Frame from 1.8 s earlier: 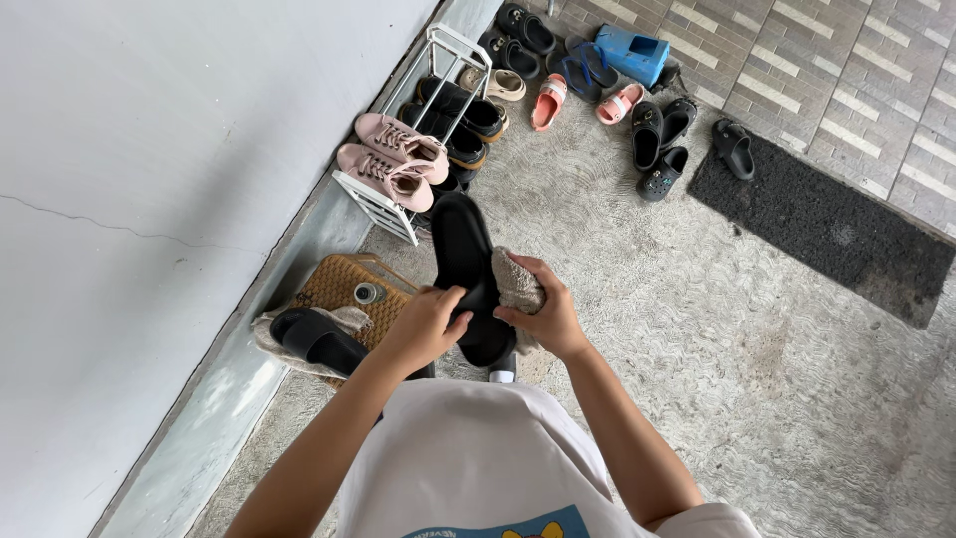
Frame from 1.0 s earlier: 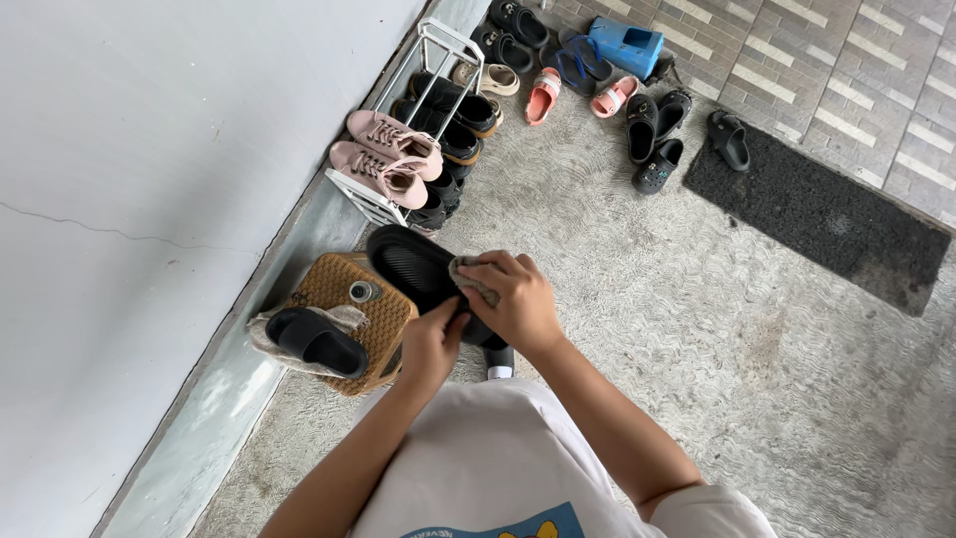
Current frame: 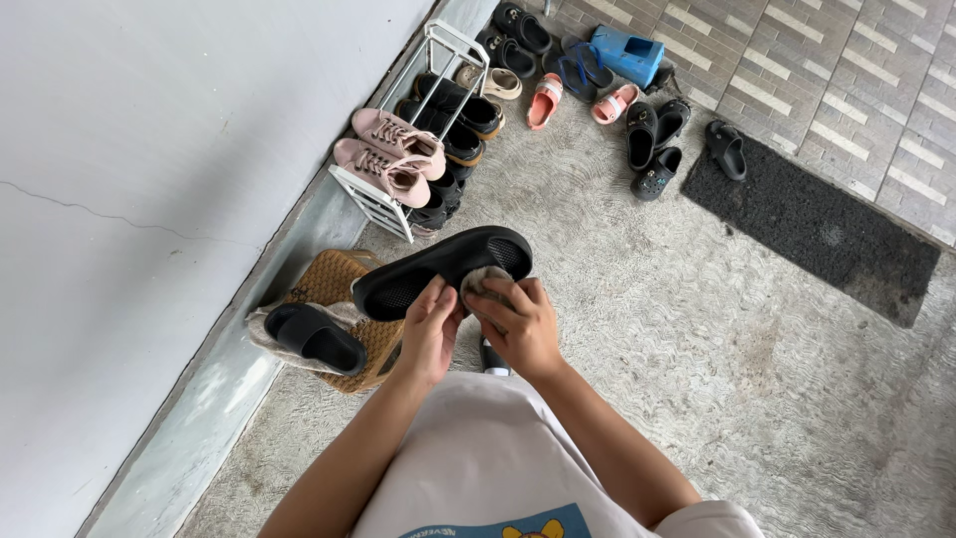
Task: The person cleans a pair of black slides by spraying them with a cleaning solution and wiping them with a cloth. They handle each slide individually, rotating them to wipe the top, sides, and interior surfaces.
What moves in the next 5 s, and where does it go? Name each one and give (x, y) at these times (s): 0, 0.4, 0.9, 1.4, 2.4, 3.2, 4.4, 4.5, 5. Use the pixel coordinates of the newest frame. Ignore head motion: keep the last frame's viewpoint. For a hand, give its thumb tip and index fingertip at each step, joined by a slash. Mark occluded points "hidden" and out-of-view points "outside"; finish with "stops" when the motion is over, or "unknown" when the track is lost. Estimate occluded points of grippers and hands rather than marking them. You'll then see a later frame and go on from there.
black slide sandal: (442, 272) (463, 278) (453, 273) (451, 278) (464, 286) (464, 274) (432, 283) (427, 287) (414, 276)
gray-beige cloth: (484, 285) (497, 280) (482, 299) (478, 310) (485, 292) (486, 315) (515, 284) (504, 283) (494, 292)
left hand: (449, 294)/(459, 277) (463, 297)/(462, 308) (449, 291)/(450, 303) (431, 290)/(437, 299) (451, 284)/(457, 295) (438, 286)/(442, 291) (462, 294)/(451, 282) (471, 294)/(453, 287) (461, 290)/(446, 281)
right hand: (481, 320)/(468, 299) (496, 296)/(488, 277) (480, 313)/(475, 296) (468, 328)/(462, 312) (476, 307)/(482, 289) (480, 323)/(484, 308) (514, 298)/(517, 272) (505, 301)/(504, 273) (486, 310)/(493, 284)

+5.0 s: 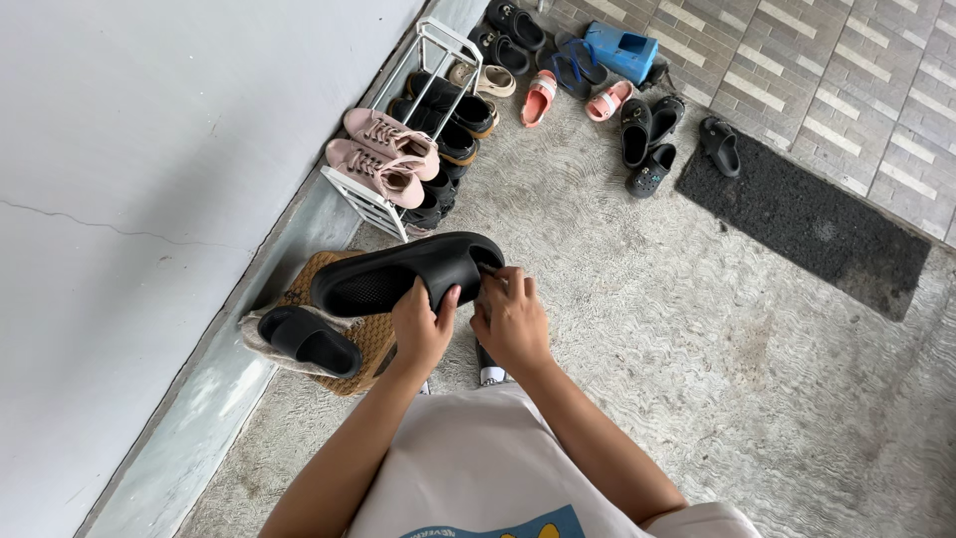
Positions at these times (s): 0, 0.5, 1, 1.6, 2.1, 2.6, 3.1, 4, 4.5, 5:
black slide sandal: (409, 273) (406, 280) (401, 295) (435, 289) (430, 289) (454, 287) (448, 281) (478, 316) (429, 286) (462, 293)
gray-beige cloth: (490, 290) (526, 290) (491, 269) (490, 293) (544, 276) (500, 283) (503, 285) (504, 297) (498, 313) (512, 300)
left hand: (457, 287)/(441, 279) (452, 298)/(431, 290) (453, 310)/(437, 306) (422, 287)/(418, 271) (466, 311)/(443, 300) (487, 332)/(480, 315) (479, 335)/(472, 323) (492, 365)/(490, 351) (432, 287)/(443, 284) (472, 311)/(478, 308)
right hand: (482, 308)/(489, 282) (526, 290)/(520, 271) (484, 288)/(492, 258) (481, 286)/(501, 277) (538, 274)/(547, 259) (494, 289)/(491, 269) (497, 284)/(499, 269) (493, 292)/(492, 277) (473, 344)/(463, 327) (496, 305)/(515, 269)

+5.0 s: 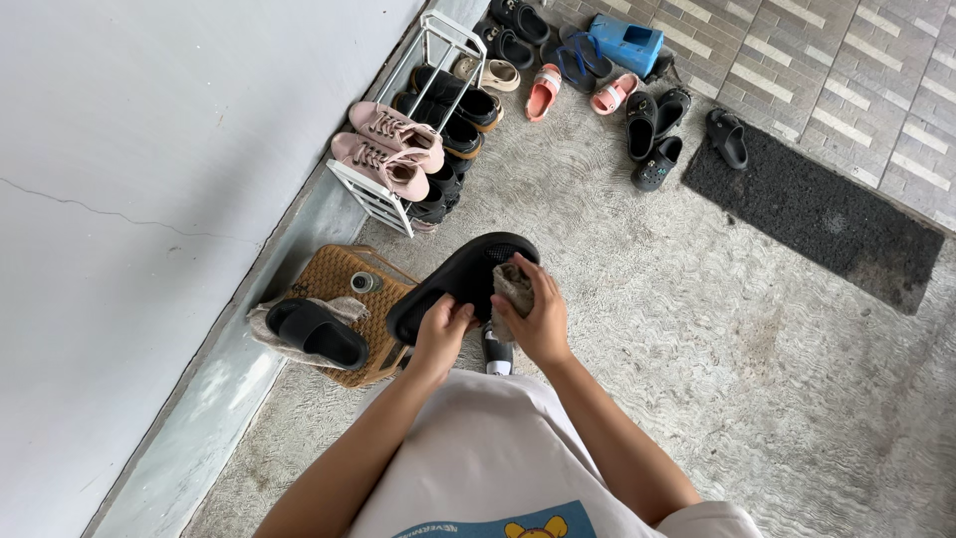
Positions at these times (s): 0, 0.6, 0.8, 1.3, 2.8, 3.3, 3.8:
black slide sandal: (462, 287) (478, 288) (478, 300) (477, 293) (466, 257) (462, 252) (433, 257)
gray-beige cloth: (511, 293) (543, 284) (520, 276) (517, 281) (467, 284) (463, 283) (436, 317)
left hand: (471, 305)/(478, 302) (453, 311)/(433, 304) (457, 319)/(442, 311) (453, 311)/(435, 316) (439, 282)/(433, 297) (441, 279)/(427, 294) (411, 280)/(406, 301)
right hand: (496, 298)/(514, 263) (531, 277)/(541, 253) (505, 278)/(520, 257) (514, 288)/(519, 266) (465, 303)/(466, 270) (472, 305)/(467, 280) (440, 338)/(427, 316)

